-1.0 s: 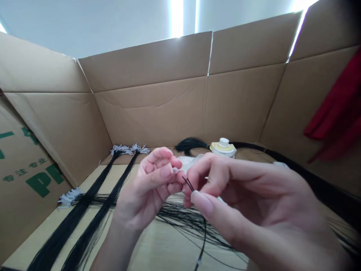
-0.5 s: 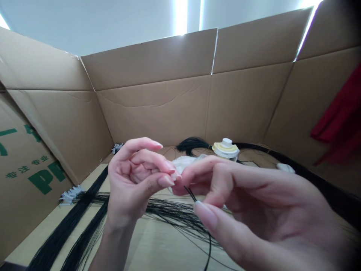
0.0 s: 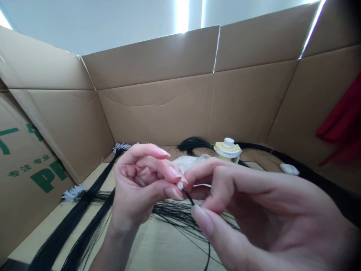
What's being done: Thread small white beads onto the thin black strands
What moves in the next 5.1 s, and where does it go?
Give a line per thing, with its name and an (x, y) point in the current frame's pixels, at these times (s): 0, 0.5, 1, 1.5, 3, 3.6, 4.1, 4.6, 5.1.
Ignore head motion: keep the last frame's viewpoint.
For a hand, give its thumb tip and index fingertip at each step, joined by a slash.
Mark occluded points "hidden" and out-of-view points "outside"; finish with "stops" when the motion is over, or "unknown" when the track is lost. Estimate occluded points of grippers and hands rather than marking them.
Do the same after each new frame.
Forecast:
thin black looped strand: (209, 247) (211, 248) (211, 249) (207, 244) (205, 239) (208, 240) (207, 244) (203, 240) (197, 236)
small white bead: (180, 185) (181, 187) (183, 188) (181, 189) (182, 190) (184, 197) (182, 195) stops
left hand: (186, 195)/(167, 157) (183, 196)/(168, 164) (184, 190)/(172, 165) (185, 195)/(171, 167) (183, 187)/(172, 167) (184, 201)/(178, 170) (184, 198)/(178, 171) (182, 192)/(179, 171) (185, 191)/(182, 170)
right hand: (187, 205)/(211, 233) (185, 208)/(213, 233) (183, 205)/(212, 235) (189, 206)/(201, 236) (181, 207)/(202, 229) (189, 210)/(202, 230) (186, 216)/(199, 220) (191, 208)/(197, 198) (189, 206)/(195, 199)

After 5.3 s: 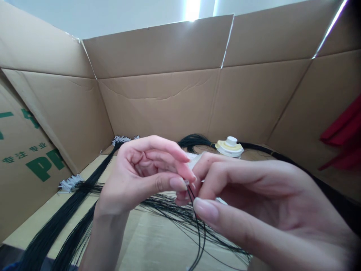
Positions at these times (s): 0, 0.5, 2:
thin black looped strand: (204, 230) (204, 228) (182, 229)
small white bead: (187, 183) (186, 182) (179, 200)
left hand: (190, 182)/(189, 159) (189, 184)/(188, 162) (188, 202)/(193, 152)
right hand: (188, 192)/(198, 197) (192, 192)/(196, 191) (168, 198)/(186, 216)

